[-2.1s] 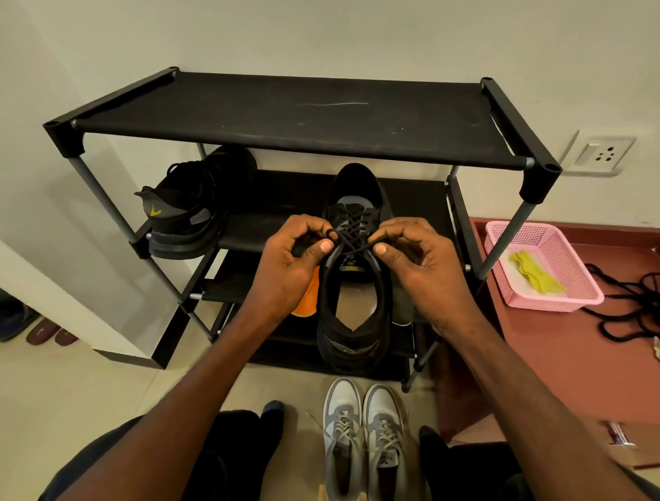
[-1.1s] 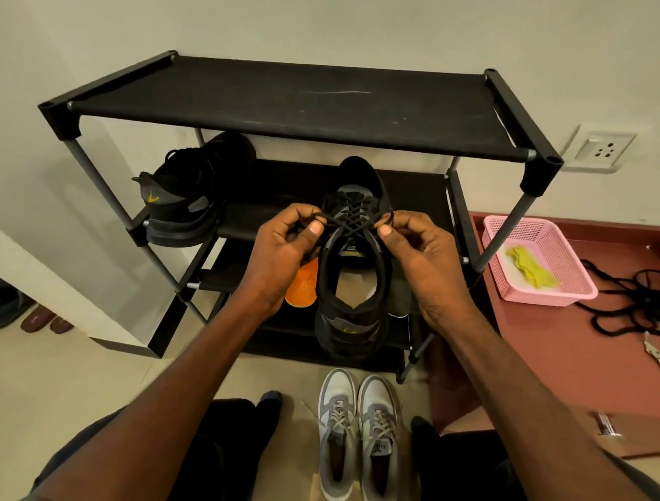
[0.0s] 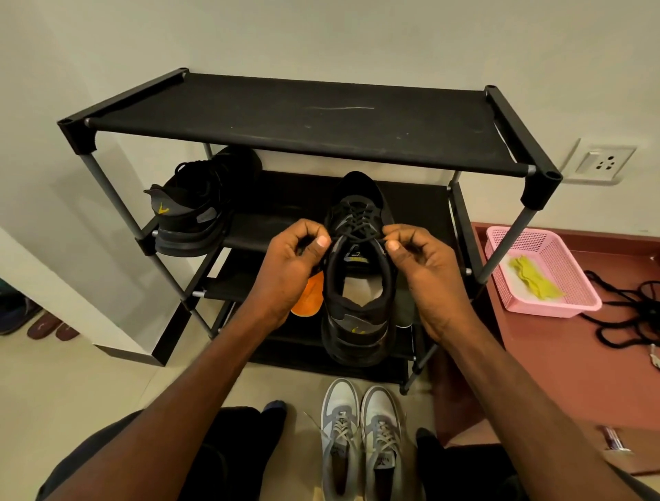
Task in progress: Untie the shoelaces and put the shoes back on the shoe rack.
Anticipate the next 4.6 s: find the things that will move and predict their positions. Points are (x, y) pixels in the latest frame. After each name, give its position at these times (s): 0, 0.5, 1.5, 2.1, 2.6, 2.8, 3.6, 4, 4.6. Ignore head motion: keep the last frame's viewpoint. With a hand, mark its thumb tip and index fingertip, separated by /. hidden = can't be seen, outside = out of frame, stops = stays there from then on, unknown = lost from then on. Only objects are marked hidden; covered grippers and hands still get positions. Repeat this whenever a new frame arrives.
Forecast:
black sneaker with yellow logo: (358, 269) (358, 268) (359, 270) (358, 268) (357, 269) (357, 268) (365, 278) stops
left hand: (321, 238)/(330, 244) (346, 243)/(338, 236) (339, 242)/(339, 240) (322, 240)/(330, 239) (327, 248)/(333, 247) (327, 232)/(333, 236) (264, 206)/(251, 213) (261, 201)/(245, 212) (261, 203)/(245, 207)
right hand: (393, 245)/(383, 241) (379, 243)/(379, 235) (370, 255)/(380, 245) (394, 243)/(385, 239) (395, 237)/(390, 236) (398, 244)/(394, 235) (498, 246)/(497, 239) (492, 242)/(494, 239) (491, 243)/(493, 242)

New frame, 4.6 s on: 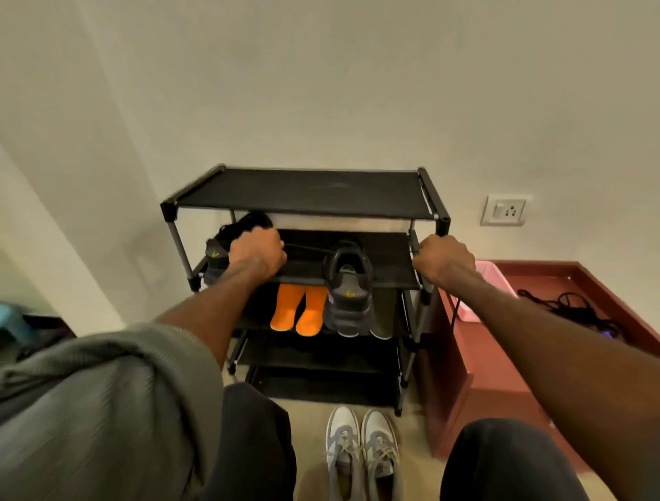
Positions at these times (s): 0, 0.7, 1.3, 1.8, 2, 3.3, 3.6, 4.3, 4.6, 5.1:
black sneaker with yellow logo: (349, 286) (339, 278) (356, 294) (352, 289) (352, 284) (368, 279) (366, 280) (362, 283) (365, 284) (353, 271)
left hand: (281, 243)/(270, 247) (338, 173)/(338, 189) (328, 182)/(335, 190) (329, 196)/(333, 215) (340, 231)/(350, 232) (358, 235)/(368, 243) (356, 241)/(366, 242) (350, 236)/(364, 244) (350, 268)/(361, 262) (334, 291)/(360, 286)
right hand: (421, 258)/(424, 259) (366, 188)/(353, 205) (353, 201)/(348, 222) (355, 200)/(353, 207) (360, 197)/(358, 206) (370, 113)/(359, 126) (361, 196)/(358, 203) (362, 267)/(391, 226) (358, 311)/(391, 243) (349, 311)/(368, 265)

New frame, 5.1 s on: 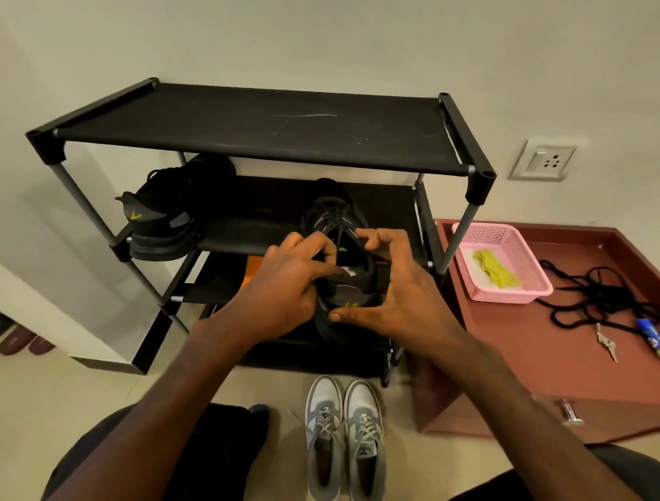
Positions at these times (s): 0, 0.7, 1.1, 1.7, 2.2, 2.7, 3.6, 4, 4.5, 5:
black sneaker with yellow logo: (338, 258) (317, 234) (244, 211) (229, 206) (234, 207) stops
white and grey sneaker: (325, 438) (325, 438) (325, 438) (325, 438) (325, 438) (325, 438) (317, 445) (316, 437) (324, 414) (332, 277)
left hand: (310, 281)/(349, 273) (215, 237)/(213, 210) (167, 237)/(125, 217) (165, 236)/(122, 223) (265, 296)/(268, 269) (303, 426)/(301, 428) (328, 436)/(303, 422) (320, 403)/(299, 394) (318, 383)/(297, 404) (312, 274)/(298, 279)
right hand: (330, 318)/(362, 246) (292, 264)/(318, 244) (206, 231)/(237, 211) (204, 231)/(226, 191) (305, 265)/(295, 253) (336, 410)/(334, 412) (334, 445)/(331, 421) (341, 419)/(336, 415) (349, 377)/(358, 377) (349, 276)/(359, 248)

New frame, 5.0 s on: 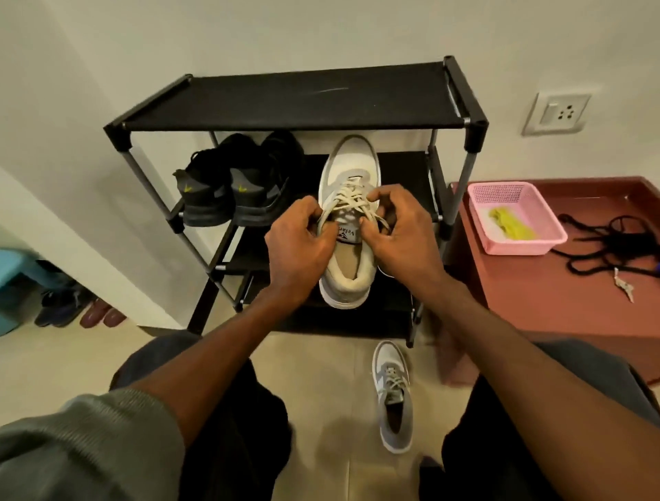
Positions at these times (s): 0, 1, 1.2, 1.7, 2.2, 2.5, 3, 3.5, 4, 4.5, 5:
left hand: (331, 223)/(320, 227) (321, 192)/(331, 178) (322, 190)/(334, 178) (331, 198)/(335, 193) (330, 192)/(337, 194) (328, 189)/(335, 194) (328, 202)/(333, 196) (334, 200)/(339, 196) (333, 192)/(339, 190) (326, 196)/(330, 187) (330, 198)/(334, 193)
right hand: (362, 222)/(370, 198) (350, 191)/(349, 185) (362, 190)/(344, 171) (353, 192)/(346, 183) (357, 189)/(354, 184) (358, 189)/(355, 186) (360, 186)/(357, 183) (369, 191)/(365, 178) (353, 198)/(344, 189) (362, 191)/(355, 177) (361, 190)/(356, 184)

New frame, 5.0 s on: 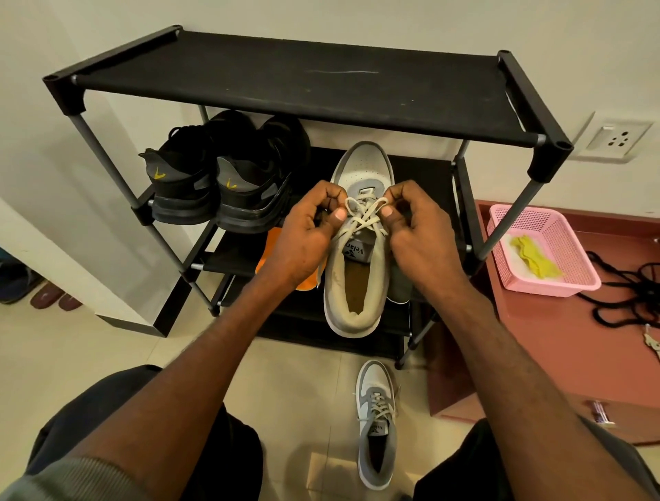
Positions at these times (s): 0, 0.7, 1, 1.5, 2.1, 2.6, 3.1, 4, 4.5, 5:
left hand: (342, 212)/(348, 205) (337, 204)/(338, 197) (340, 209)/(353, 195) (337, 204)/(348, 199) (343, 209)/(348, 197) (337, 198)/(345, 194) (335, 202)/(343, 202) (335, 199)/(345, 205) (332, 199)/(332, 190) (338, 203)/(335, 201)
right hand: (383, 208)/(378, 199) (387, 206)/(392, 187) (387, 211)/(383, 195) (391, 202)/(385, 194) (384, 211)/(382, 192) (399, 199)/(396, 185) (392, 204)/(385, 194) (388, 204)/(382, 195) (389, 203)/(408, 180) (385, 209)/(403, 192)

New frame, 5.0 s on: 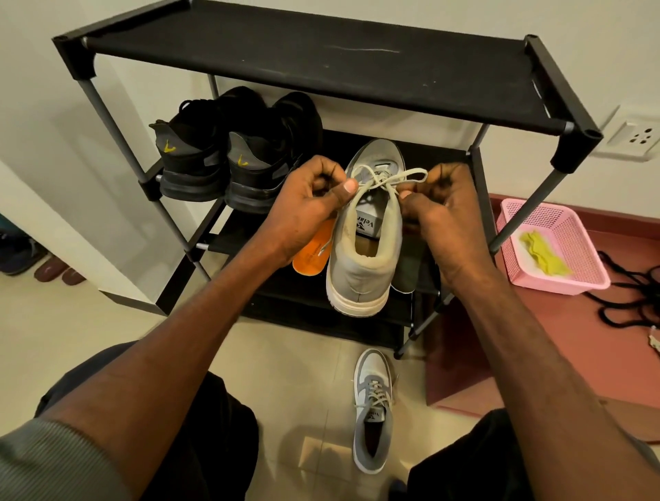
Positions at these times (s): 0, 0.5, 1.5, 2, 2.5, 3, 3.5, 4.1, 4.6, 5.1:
white and grey sneaker: (367, 226) (369, 225) (369, 225) (368, 224) (369, 225) (368, 225) (370, 223) (369, 223) (369, 218) (350, 220)
left hand: (351, 185)/(347, 183) (348, 190)/(354, 192) (344, 182)/(351, 188) (347, 186)/(352, 187) (337, 183)/(350, 188) (358, 186)/(354, 182) (370, 202)/(358, 178) (371, 195)/(355, 185) (329, 185)/(334, 187) (323, 160)/(311, 147)
right hand: (400, 193)/(418, 177) (402, 196)/(402, 183) (429, 183)/(419, 181) (409, 187)/(402, 182) (411, 188)/(403, 186) (384, 188)/(400, 175) (373, 211)/(391, 180) (381, 200)/(393, 186) (407, 196)/(398, 192) (409, 204)/(404, 178)

